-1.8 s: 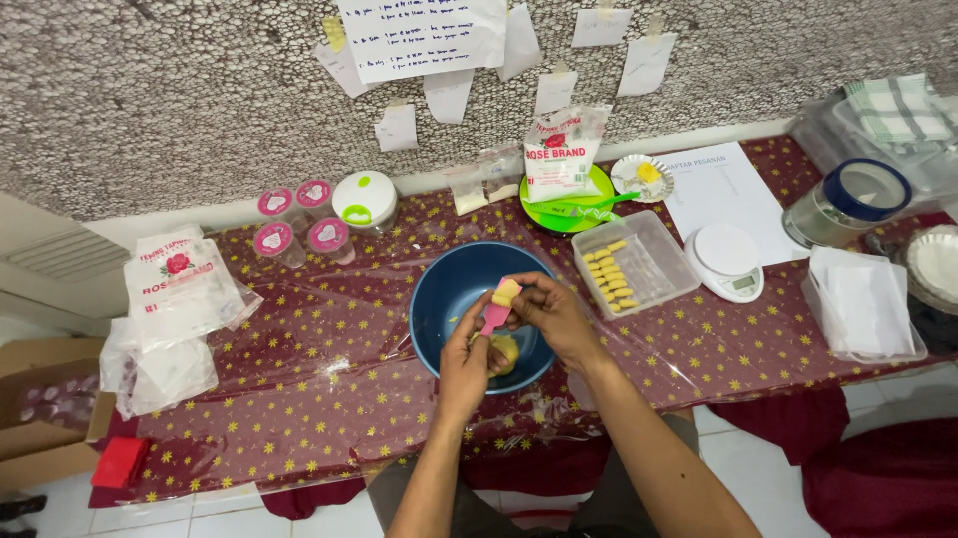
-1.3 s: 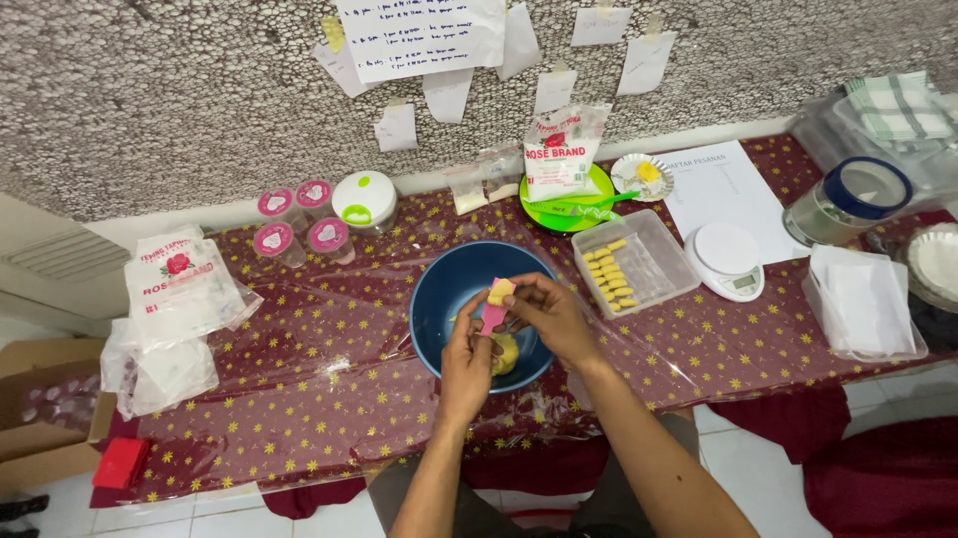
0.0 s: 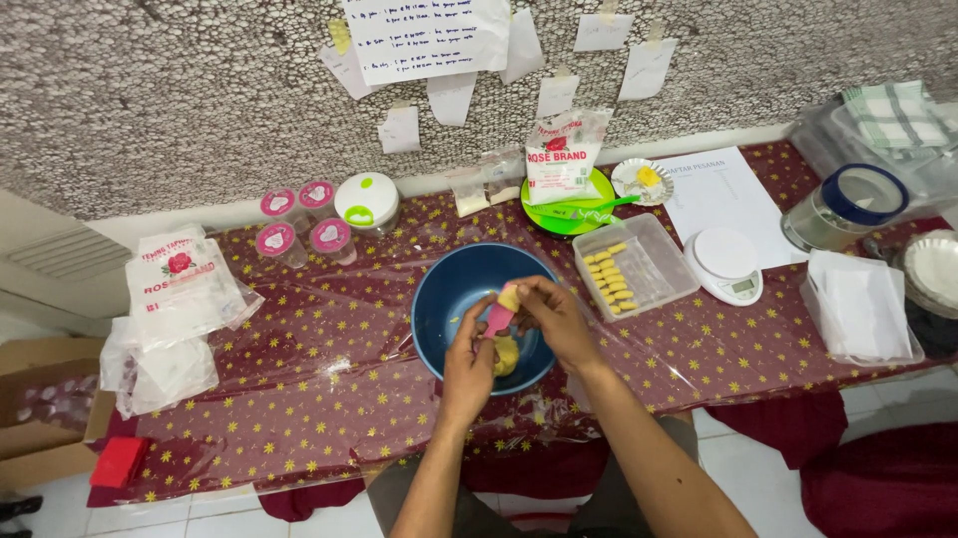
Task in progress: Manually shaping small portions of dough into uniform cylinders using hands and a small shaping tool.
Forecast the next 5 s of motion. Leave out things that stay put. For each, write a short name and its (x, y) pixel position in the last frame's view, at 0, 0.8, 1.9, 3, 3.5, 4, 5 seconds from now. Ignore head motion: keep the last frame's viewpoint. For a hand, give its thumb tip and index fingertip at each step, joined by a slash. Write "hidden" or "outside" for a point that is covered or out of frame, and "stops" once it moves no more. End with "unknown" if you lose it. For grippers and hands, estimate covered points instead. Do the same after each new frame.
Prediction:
right hand: (520, 288)/(509, 287) (516, 297)/(509, 283) (512, 292)/(506, 293) (507, 308)/(504, 284) (512, 300)/(504, 291) stops

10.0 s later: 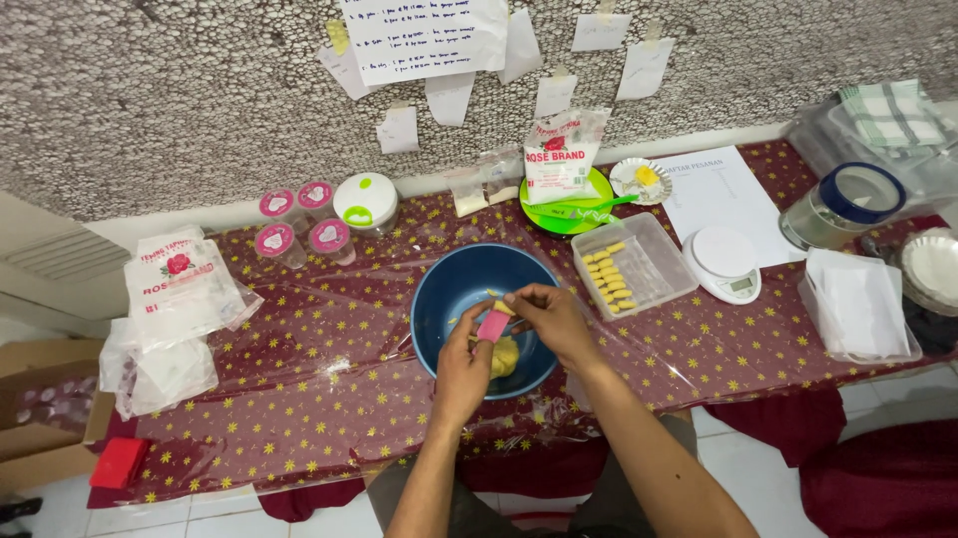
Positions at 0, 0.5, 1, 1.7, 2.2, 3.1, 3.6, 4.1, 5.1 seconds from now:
small yellow dough piece: (503, 306) (511, 305) (514, 311) (494, 299) (500, 307) (504, 301) (511, 301) (538, 296) hidden
right hand: (506, 297)/(507, 306) (512, 295)/(511, 298) (513, 301)/(509, 293) (506, 309)/(503, 295) (511, 310)/(510, 305) (503, 310)/(504, 294) (512, 311)/(510, 296) (546, 297)/(535, 292) (622, 262)/(619, 254)

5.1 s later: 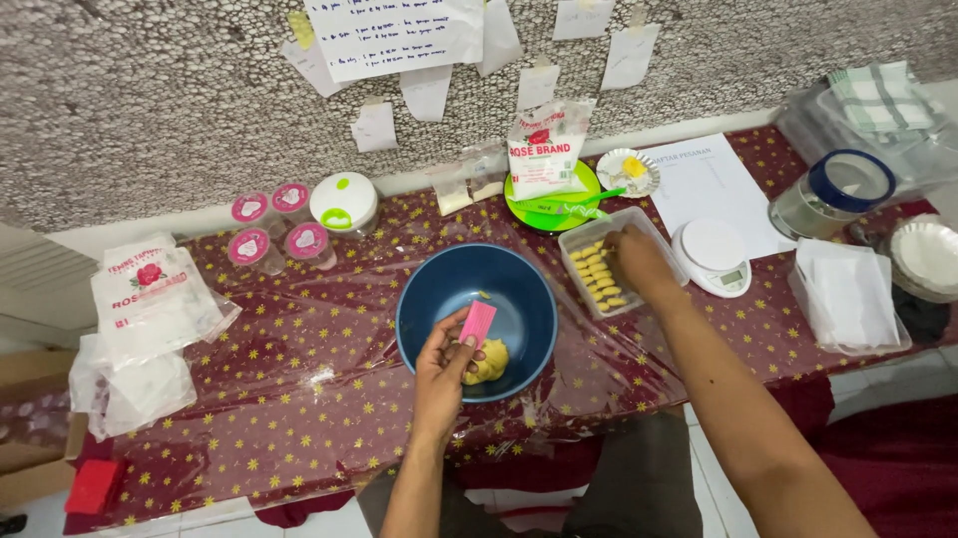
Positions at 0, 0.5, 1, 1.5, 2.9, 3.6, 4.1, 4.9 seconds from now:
pink shaping tool: (476, 324) (473, 322) (455, 307) (452, 307) hidden hidden hidden (422, 305)
small yellow dough piece: hidden hidden hidden hidden hidden (489, 317) (491, 325) (536, 304)
large yellow dough lump: (485, 360) (485, 360) (485, 360) (485, 360) (487, 370) (485, 359) (483, 363) (503, 424)
left hand: (471, 340)/(468, 311) (469, 339)/(465, 310) (452, 322)/(443, 295) (446, 322)/(437, 293) (478, 347)/(476, 334) (475, 346)/(469, 334) (489, 339)/(483, 338) (434, 326)/(438, 316)
right hand: (611, 256)/(607, 248) (609, 258)/(604, 252) (484, 345)/(497, 335) (490, 353)/(479, 336) (489, 353)/(487, 346) (484, 330)/(479, 321) (490, 332)/(484, 327) (540, 326)/(529, 304)

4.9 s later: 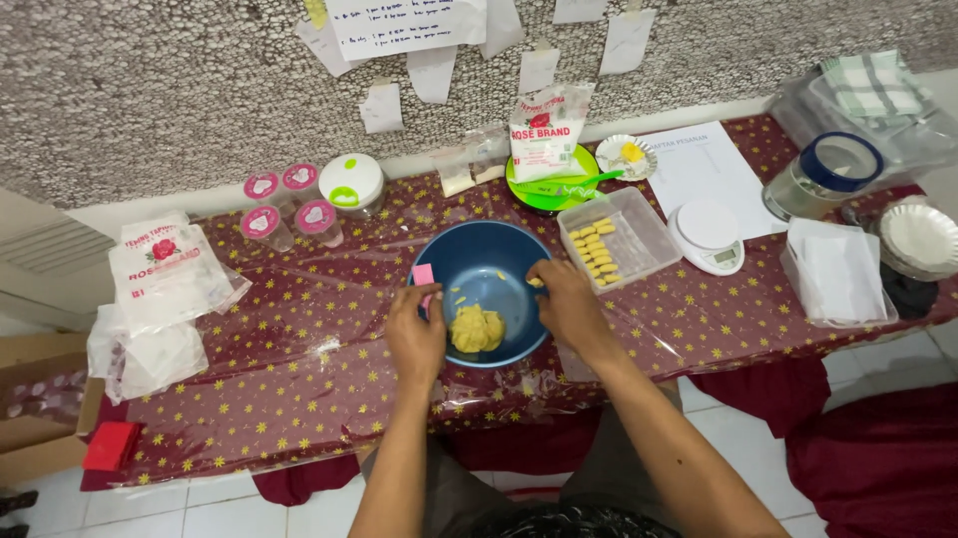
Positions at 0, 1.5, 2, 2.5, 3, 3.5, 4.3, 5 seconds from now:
pink shaping tool: (424, 279) (482, 309) (491, 316) (452, 308) (439, 304) (471, 314) (501, 303) (493, 299)
small yellow dough piece: (534, 279) (510, 316) (502, 329) (499, 323) (503, 318) (507, 312) (490, 319) (484, 315)
blue mixing bowl: (482, 294) (510, 355) stops
left hand: (435, 300)/(438, 290) (501, 337)/(502, 322) (498, 337)/(502, 331) (468, 322)/(466, 319) (450, 323)/(454, 314) (471, 335)/(454, 296) (484, 324)/(488, 303) (474, 323)/(481, 301)
right hand: (538, 301)/(528, 279) (522, 314)/(511, 306) (509, 331)/(507, 323) (504, 332)/(500, 319) (472, 352)/(470, 357) (507, 319)/(504, 302) (499, 327)/(500, 319) (493, 321)/(495, 306)

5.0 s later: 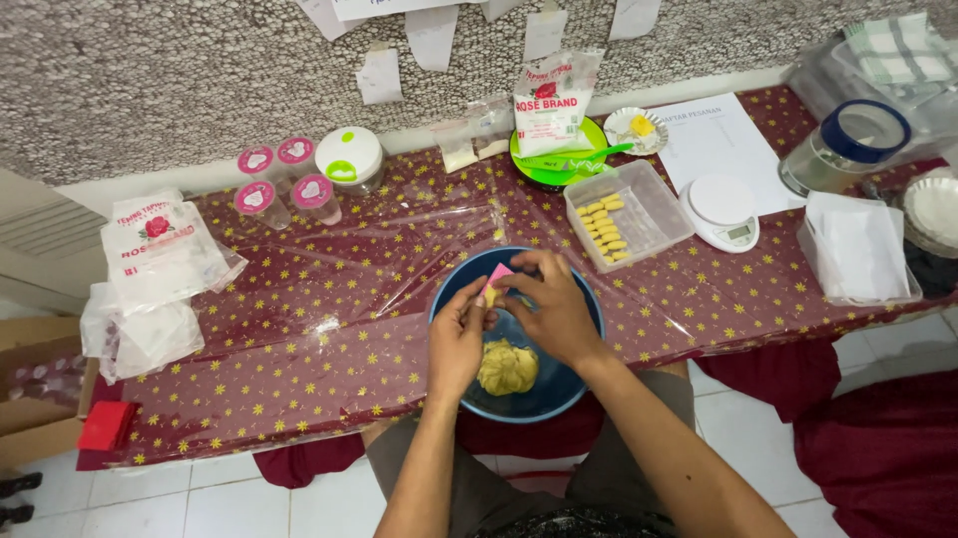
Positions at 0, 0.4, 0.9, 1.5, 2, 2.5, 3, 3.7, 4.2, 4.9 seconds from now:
pink shaping tool: (497, 279) (461, 288) (452, 284) (486, 288) (500, 296) (493, 307) stops
small yellow dough piece: (488, 296) (486, 283) (482, 295) (477, 310) (487, 306) (491, 310) (493, 304) (496, 306) stops
left hand: (478, 304)/(484, 282) (445, 310)/(446, 283) (436, 306)/(435, 277) (464, 313)/(474, 289) (480, 307)/(486, 292) (491, 316)/(490, 296) (482, 312)/(484, 300) (483, 311)/(486, 302) (484, 312)/(487, 307) (488, 315)/(490, 297)
right hand: (497, 302)/(499, 286) (487, 290)/(487, 280) (479, 330)/(475, 331) (478, 327)/(479, 309) (492, 311)/(491, 275) (500, 300)/(494, 291) (490, 325)/(489, 277) (492, 324)/(491, 283) (491, 324)/(491, 290) (507, 303)/(502, 296)

